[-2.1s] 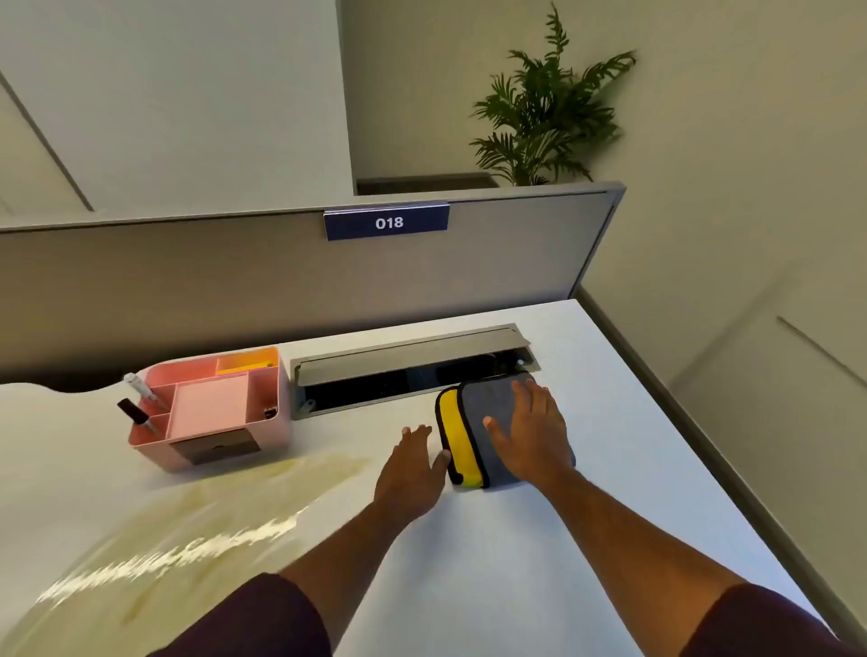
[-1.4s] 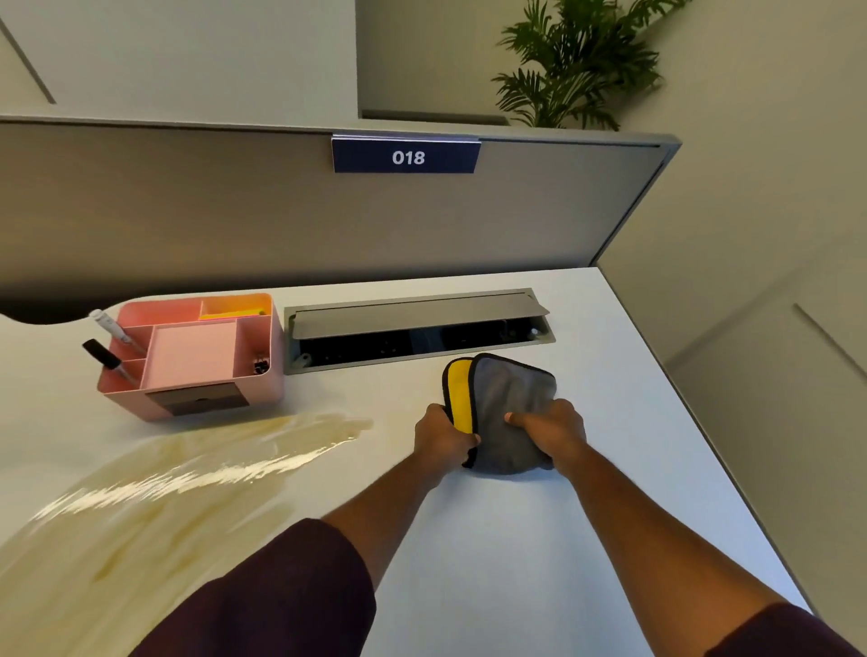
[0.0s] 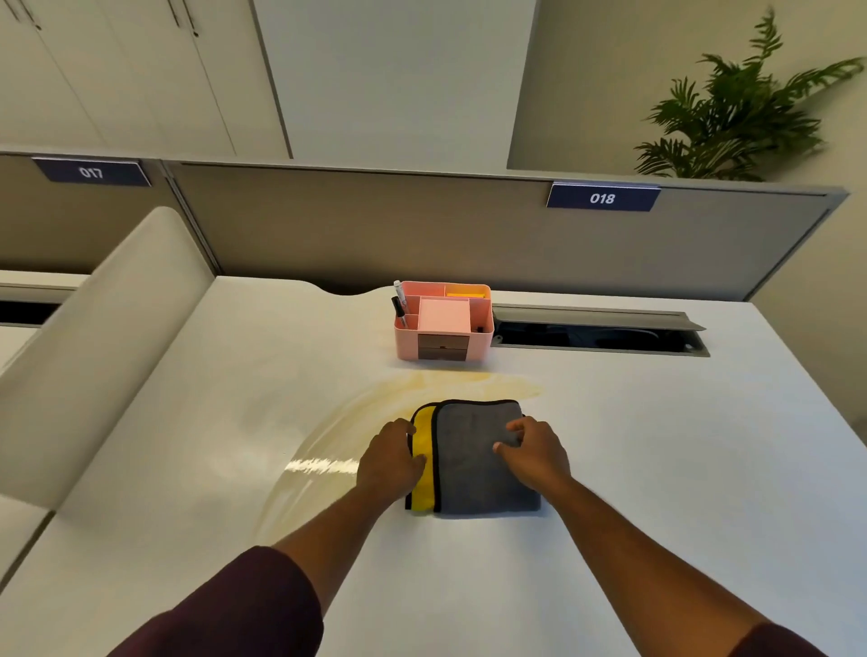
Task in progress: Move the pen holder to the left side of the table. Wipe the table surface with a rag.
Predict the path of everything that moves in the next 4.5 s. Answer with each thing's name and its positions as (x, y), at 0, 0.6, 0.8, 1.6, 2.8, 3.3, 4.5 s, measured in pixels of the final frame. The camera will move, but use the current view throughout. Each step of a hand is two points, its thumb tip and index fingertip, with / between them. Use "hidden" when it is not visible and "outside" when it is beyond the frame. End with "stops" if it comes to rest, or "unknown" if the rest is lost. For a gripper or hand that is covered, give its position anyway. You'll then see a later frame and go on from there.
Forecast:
pink pen holder: (443, 322) (443, 322) (445, 320) (423, 308) (278, 295) stops
left hand: (423, 452)/(411, 426) (409, 333)/(387, 331) (405, 311)/(383, 317) (377, 295)/(377, 311) (236, 297)/(241, 311) (320, 354)/(304, 355) (445, 456)/(442, 421)
right hand: (494, 442)/(510, 428) (500, 335)/(513, 337) (493, 314)/(495, 324) (460, 308)/(455, 309) (319, 283)/(317, 289) (395, 340)/(390, 340) (466, 440)/(495, 415)

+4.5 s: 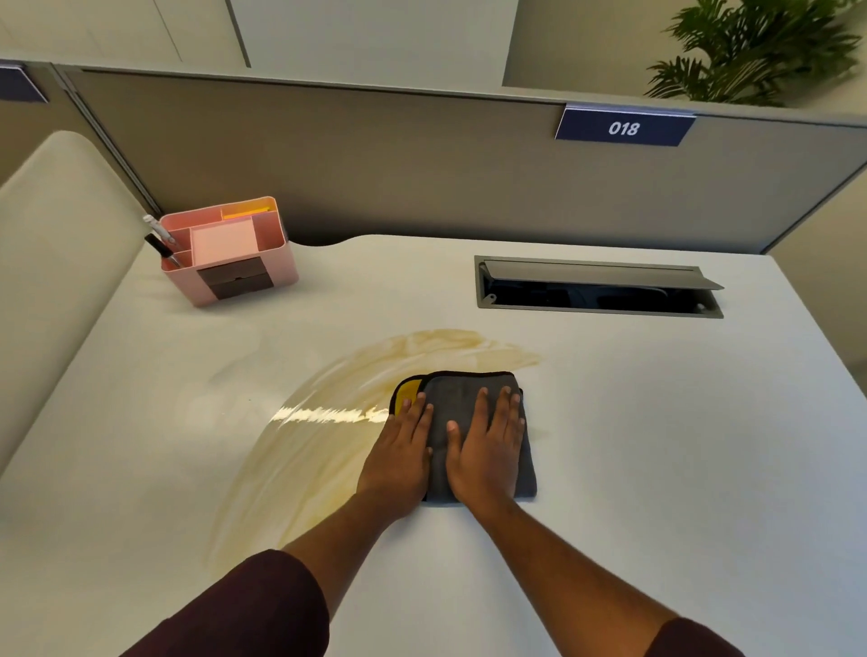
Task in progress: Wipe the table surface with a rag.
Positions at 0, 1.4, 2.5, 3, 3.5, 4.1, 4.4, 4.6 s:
grey and yellow rag: (463, 435) (447, 365) (379, 342) (284, 376) (266, 479) (409, 382) (280, 400) (260, 446)
left hand: (431, 442)/(428, 400) (334, 358)/(318, 329) (200, 348)/(192, 317) (186, 346)/(189, 316) (174, 408)/(178, 374) (158, 462)/(163, 422) (148, 466)/(151, 424) (139, 475)/(141, 434)
right hand: (455, 422)/(487, 391) (420, 339)/(446, 300) (317, 320)/(345, 283) (232, 377)/(230, 335) (222, 492)/(193, 454) (355, 367)/(369, 332) (212, 421)/(220, 374) (203, 475)/(187, 430)

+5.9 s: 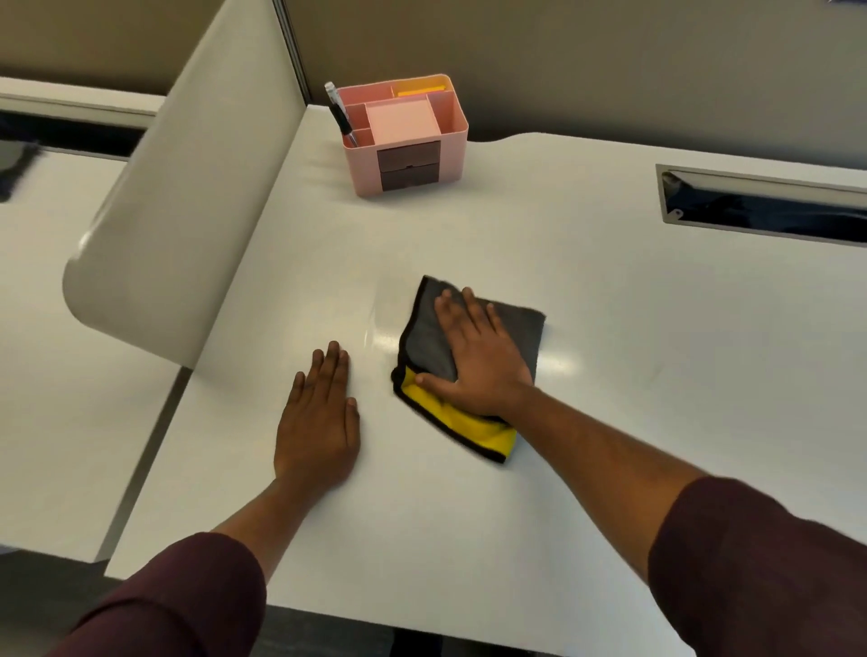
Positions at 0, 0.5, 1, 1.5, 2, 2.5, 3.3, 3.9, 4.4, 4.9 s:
grey and yellow rag: (469, 366) (565, 463) (596, 330) (542, 345) (440, 283) (433, 423) (489, 483) (675, 479) (672, 348) (672, 438)
left hand: (346, 401)/(338, 354) (350, 398)/(345, 348) (354, 359)/(340, 308) (354, 359)/(342, 306) (354, 359)/(343, 304) (346, 383)/(345, 332) (361, 402)/(350, 351) (421, 393)/(412, 345) (420, 393)/(412, 345) (479, 358)/(469, 312)
right hand: (418, 380)/(442, 307) (519, 439)/(544, 381) (534, 305)/(579, 269) (494, 337)/(516, 286) (396, 289)/(406, 240) (397, 426)/(393, 366) (441, 465)/(479, 403) (633, 445)/(672, 404) (622, 322)/(661, 291) (619, 422)/(644, 366)

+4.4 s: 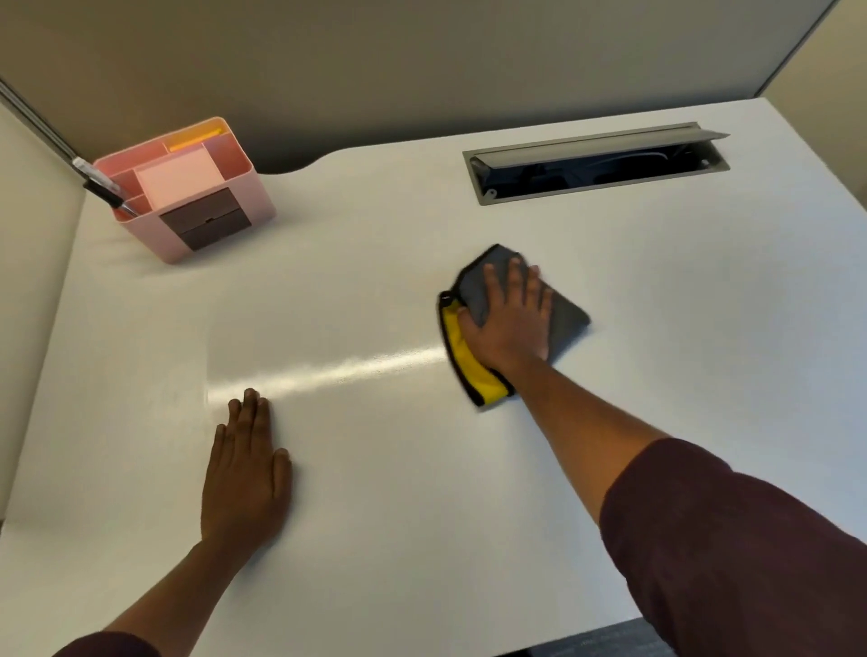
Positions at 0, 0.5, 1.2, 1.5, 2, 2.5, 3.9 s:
grey and yellow rag: (508, 324) (523, 410) (414, 329) (482, 342) (356, 313) (490, 307) (333, 361)
left hand: (274, 452)/(257, 404) (325, 396)/(306, 352) (341, 385)/(311, 341) (341, 385)/(310, 338) (326, 389)/(307, 341) (252, 388)/(228, 350) (201, 465)/(188, 418)
right hand: (457, 315)/(486, 273) (475, 410)/(485, 349) (375, 336)/(383, 285) (440, 343)/(445, 291) (316, 320)/(324, 273) (445, 295)/(469, 256) (276, 371)/(296, 313)

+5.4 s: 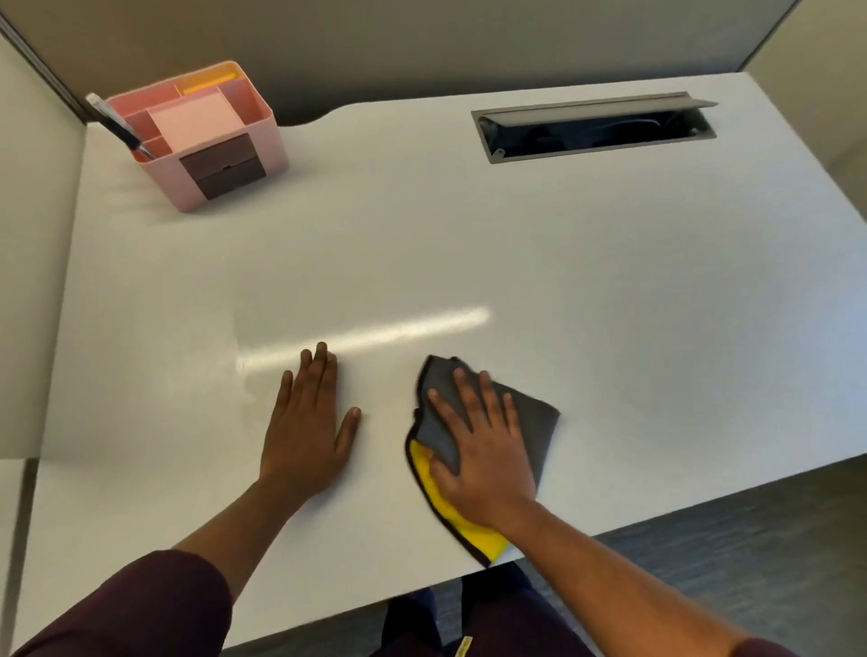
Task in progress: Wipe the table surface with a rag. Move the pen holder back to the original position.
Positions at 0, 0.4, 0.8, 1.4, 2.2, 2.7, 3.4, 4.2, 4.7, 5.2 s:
grey and yellow rag: (478, 455) (574, 366) (537, 252) (532, 263) (563, 388) (571, 381) stops
pink pen holder: (198, 135) (198, 135) (198, 135) (198, 135) (198, 135) (198, 135) (198, 135) (198, 135) (202, 127) (345, 113)
left hand: (356, 405)/(330, 356) (406, 335)/(375, 292) (422, 305)/(391, 263) (423, 303)/(392, 263) (542, 395)/(521, 341) (541, 371)/(530, 317) (441, 285)/(393, 265) (169, 153)/(116, 170) (151, 125)/(167, 140) (310, 101)/(315, 116)
right hand: (443, 451)/(448, 386) (532, 336)/(554, 294) (502, 220)/(527, 189) (503, 246)/(520, 211) (543, 338)/(542, 303) (566, 322)/(584, 294) (488, 281)/(486, 266) (283, 130)/(301, 127) (261, 100)/(255, 114) (416, 110)/(402, 116)

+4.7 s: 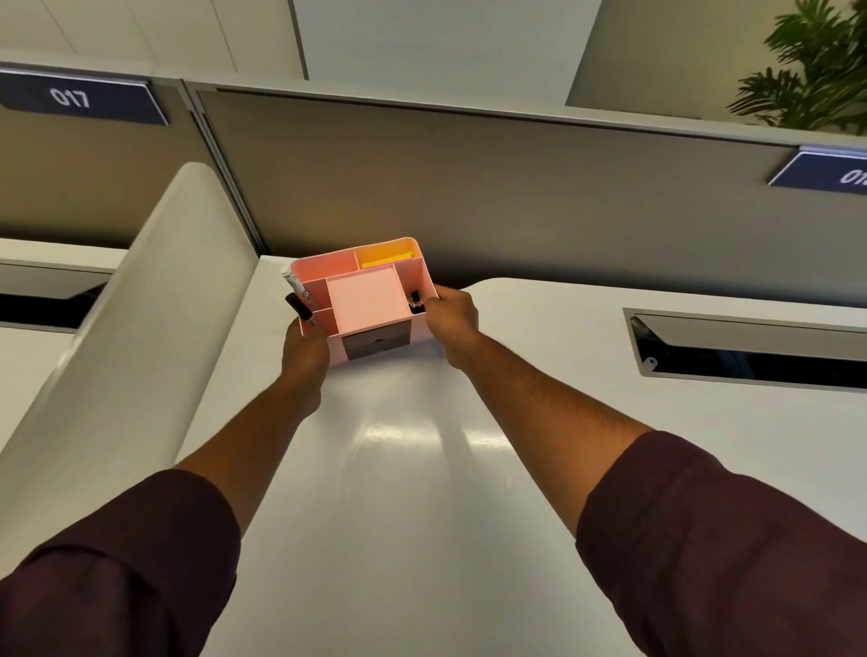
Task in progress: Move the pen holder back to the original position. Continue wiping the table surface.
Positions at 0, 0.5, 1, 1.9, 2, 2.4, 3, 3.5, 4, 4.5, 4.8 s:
grey and yellow rag: outside outside outside outside outside outside (670, 586) (510, 476) (339, 524) (470, 591) (662, 591)
pink pen holder: (366, 301) (511, 320) (590, 350) (610, 349) stops
left hand: (325, 301)/(331, 306) (485, 315)/(479, 317) (573, 338)/(544, 332) (600, 468)/(564, 415) (623, 541)/(592, 476) outside/(730, 646) (707, 634)/(680, 562) (498, 519)/(481, 465) (313, 609)/(286, 552) outside/(452, 627) outside/(671, 609)
right hand: (430, 289)/(417, 294) (586, 331)/(569, 332) (654, 362)/(640, 359) (694, 455)/(690, 442) (699, 517)/(698, 494) outside/(757, 636) (718, 602)/(738, 553) (510, 484)/(529, 434) (319, 565)/(335, 499) (495, 648)/(503, 566) (708, 637)/(719, 572)

